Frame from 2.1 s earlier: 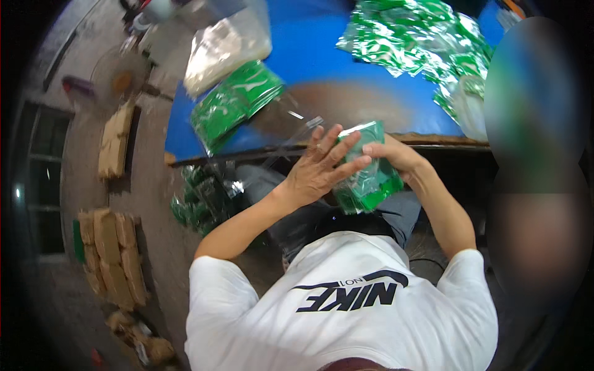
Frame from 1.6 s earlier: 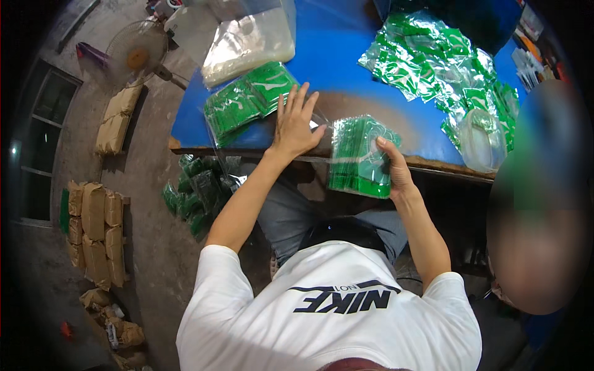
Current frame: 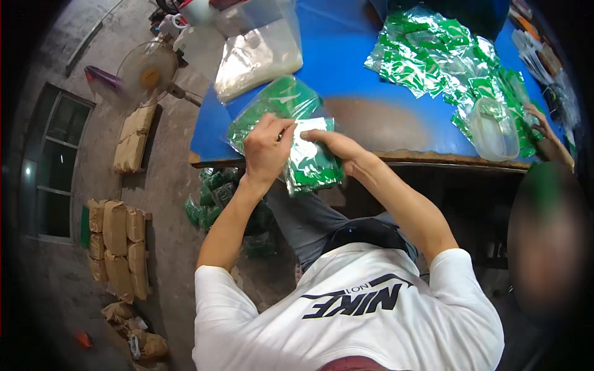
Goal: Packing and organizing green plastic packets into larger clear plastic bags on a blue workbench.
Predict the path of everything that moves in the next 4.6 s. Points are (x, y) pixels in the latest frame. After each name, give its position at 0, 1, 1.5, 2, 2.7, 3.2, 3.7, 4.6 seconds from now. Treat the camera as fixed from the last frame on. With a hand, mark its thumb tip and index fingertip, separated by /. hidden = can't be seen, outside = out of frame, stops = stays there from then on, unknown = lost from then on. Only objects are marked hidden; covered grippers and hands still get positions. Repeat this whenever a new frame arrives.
large clear plastic bag of green packets: (272, 111) (283, 132) (293, 125) (294, 131) (302, 130) (299, 127) (308, 130) (251, 123)
stack of green packets: (313, 156) (296, 119) (297, 121) hidden hidden hidden hidden hidden
pile of loose green packets: (434, 56) (434, 56) (434, 56) (434, 56) (434, 56) (434, 56) (438, 62) (407, 72)
left hand: (291, 125)/(290, 121) (252, 91)/(256, 88) (257, 116)/(266, 114) (281, 107)/(276, 99) (286, 118)/(286, 114) (280, 102)/(267, 92) (323, 141)/(311, 106) (316, 163)/(313, 172)
right hand: (308, 128)/(302, 132) (318, 102)/(295, 103) (288, 109)/(272, 118) (316, 110)/(329, 120) (337, 130)/(340, 133) (313, 170)/(300, 165) (413, 59)/(434, 34) (357, 148)/(364, 112)

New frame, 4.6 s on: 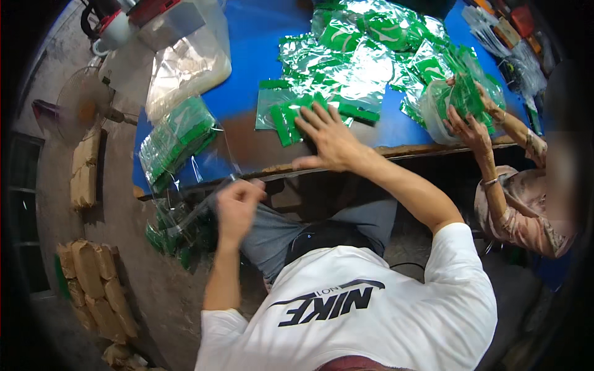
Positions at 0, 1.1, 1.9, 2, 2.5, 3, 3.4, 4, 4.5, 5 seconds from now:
stack of green packets: hidden (262, 179) (267, 180) (269, 182) (267, 176) (276, 183) (281, 172) (290, 170) (267, 182) (268, 172)
pile of loose green packets: (343, 65) (359, 49) stops
left hand: (255, 180)/(254, 190) (268, 191)/(264, 182) (274, 194)/(270, 180) (276, 196)/(271, 181) (278, 192)/(273, 178) (281, 197)/(278, 183) (293, 193)/(287, 179) (305, 187)/(302, 174) (279, 199)/(273, 185) (278, 190)/(278, 178)
right hand: (297, 155)/(299, 113) (307, 180)/(294, 147) (314, 139)/(321, 119) (316, 136)/(320, 124) (308, 150)/(310, 136) (314, 128)/(317, 96) (343, 102)/(350, 75) (321, 152)/(316, 146) (309, 148)/(314, 113) (299, 167)/(297, 155)

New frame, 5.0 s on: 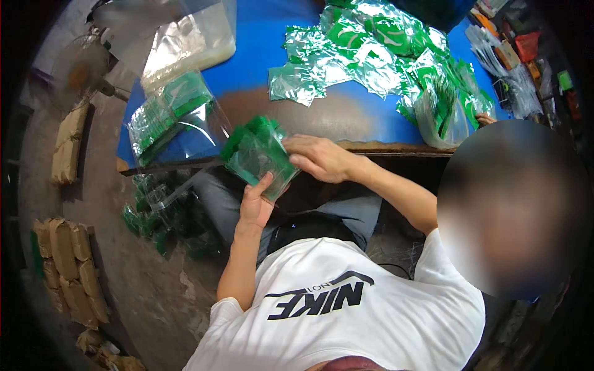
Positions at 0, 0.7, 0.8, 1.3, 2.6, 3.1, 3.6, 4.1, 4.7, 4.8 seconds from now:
stack of green packets: (260, 156) (234, 166) (230, 166) (249, 167) (261, 156) (266, 153) (263, 157) (266, 163) (278, 160) (264, 153)
left hand: (268, 175)/(269, 163) (246, 184)/(247, 171) (242, 184)/(244, 172) (261, 192)/(255, 172) (265, 181)/(266, 163) (269, 179)/(271, 162) (265, 182)/(264, 164) (263, 194)/(263, 173) (269, 189)/(269, 158) (263, 192)/(262, 161)
right hand: (293, 153)/(291, 142) (273, 126)/(267, 115) (268, 144)/(261, 130) (264, 126)/(269, 110) (306, 149)/(295, 136) (347, 65)/(363, 58) (295, 106)/(298, 93) (329, 87)/(324, 71) (316, 128)/(314, 125) (333, 91)/(332, 89)

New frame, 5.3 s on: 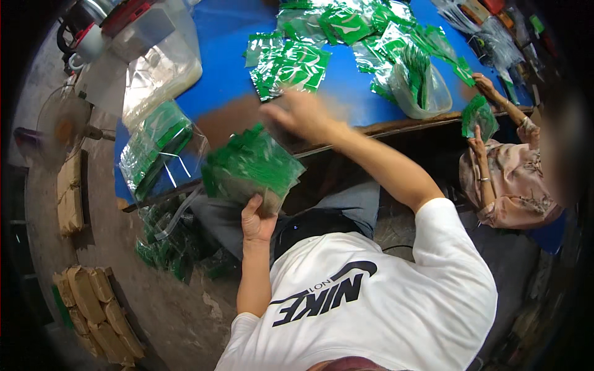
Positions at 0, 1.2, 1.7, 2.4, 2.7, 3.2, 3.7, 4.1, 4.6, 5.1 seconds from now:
stack of green packets: (253, 170) (263, 176) (266, 181) (267, 188) (261, 174) (255, 163) (262, 160) (252, 169) stops
green packet with white swoosh: (304, 67) (307, 140) (304, 141) (309, 136) (311, 77) (273, 141) (293, 104) (264, 156) hidden hidden
left hand: (256, 196)/(260, 177) (262, 208)/(267, 184) (267, 215)/(269, 190) (269, 221)/(269, 193) (265, 204)/(266, 184) (253, 174)/(267, 161) (269, 170)/(269, 160) (268, 180)/(268, 167) (251, 191)/(251, 175) (243, 205)/(252, 184)
right hand: (270, 107)/(284, 87) (311, 130)/(314, 126) (307, 152)/(309, 129) (317, 135)/(316, 120) (322, 68)/(313, 73) (280, 122)/(288, 132) (294, 96)/(288, 97) (270, 166)/(259, 159) (281, 107)/(287, 89) (287, 145)/(290, 150)

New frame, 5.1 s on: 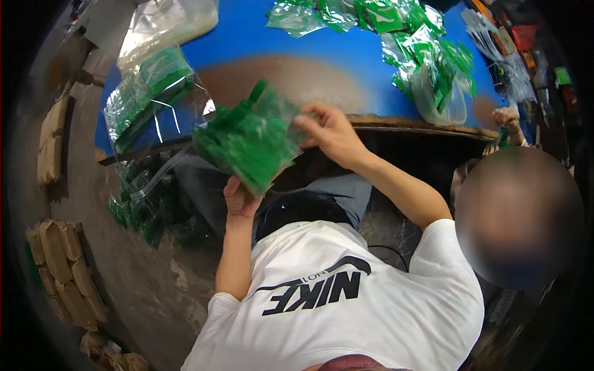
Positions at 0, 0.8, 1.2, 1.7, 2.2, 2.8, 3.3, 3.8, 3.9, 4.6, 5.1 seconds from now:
stack of green packets: (247, 141) (249, 143) (233, 150) (245, 140) (248, 142) (245, 98) (268, 57) (291, 46) (271, 53) (290, 73) (272, 58)
clear packet with green header: hidden hidden hidden (338, 12) (294, 69) hidden hidden hidden hidden hidden hidden
left hand: (234, 175)/(247, 153) (247, 171)/(252, 153) (228, 177)/(231, 160) (243, 167)/(245, 152) (230, 176)/(242, 150) (268, 141)/(246, 107) (281, 89)/(254, 45) (268, 89)/(241, 56) (272, 93)/(255, 59) (289, 106)/(262, 56) (274, 90)/(269, 72)
right hand: (297, 119)/(297, 125) (299, 141)/(294, 116) (292, 135)/(288, 115) (310, 58)/(315, 46) (304, 71)/(299, 62) (283, 132)/(283, 56) (280, 90)/(298, 42) (279, 67)/(296, 40) (278, 68)/(293, 42) (295, 83)/(296, 58) (298, 95)/(306, 50)

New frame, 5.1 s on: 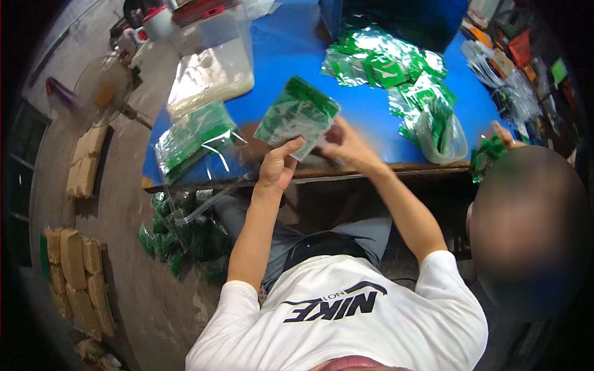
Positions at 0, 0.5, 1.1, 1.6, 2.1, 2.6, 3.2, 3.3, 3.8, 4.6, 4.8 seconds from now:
large clear plastic bag of green packets: (200, 147) (200, 147) (200, 147) (200, 147) (200, 147) (205, 144) (219, 138) (221, 140) (226, 155) (250, 137) (246, 143)
stack of green packets: (297, 117) (299, 127) (286, 145) (291, 174) (303, 144) (326, 115) (260, 138) (257, 148) (230, 135) (255, 130) hidden
left hand: (300, 143)/(295, 128) (304, 151)/(280, 114) (278, 172)/(270, 136) (262, 172)/(266, 146) (232, 179)/(218, 154) (217, 167)/(215, 161) (231, 132)/(226, 131) (232, 131)/(228, 130) (210, 118)/(200, 111) (198, 117)/(219, 111) (208, 125)/(220, 118)
right hand: (318, 147)/(324, 109) (310, 153)/(315, 116) (317, 138)/(308, 153) (304, 184)/(314, 138) (311, 166)/(334, 109) (323, 137)/(353, 97) (256, 142)/(257, 141) (250, 136)/(248, 134) (230, 129)/(233, 128) (252, 127)/(273, 108) (263, 145)/(281, 118)

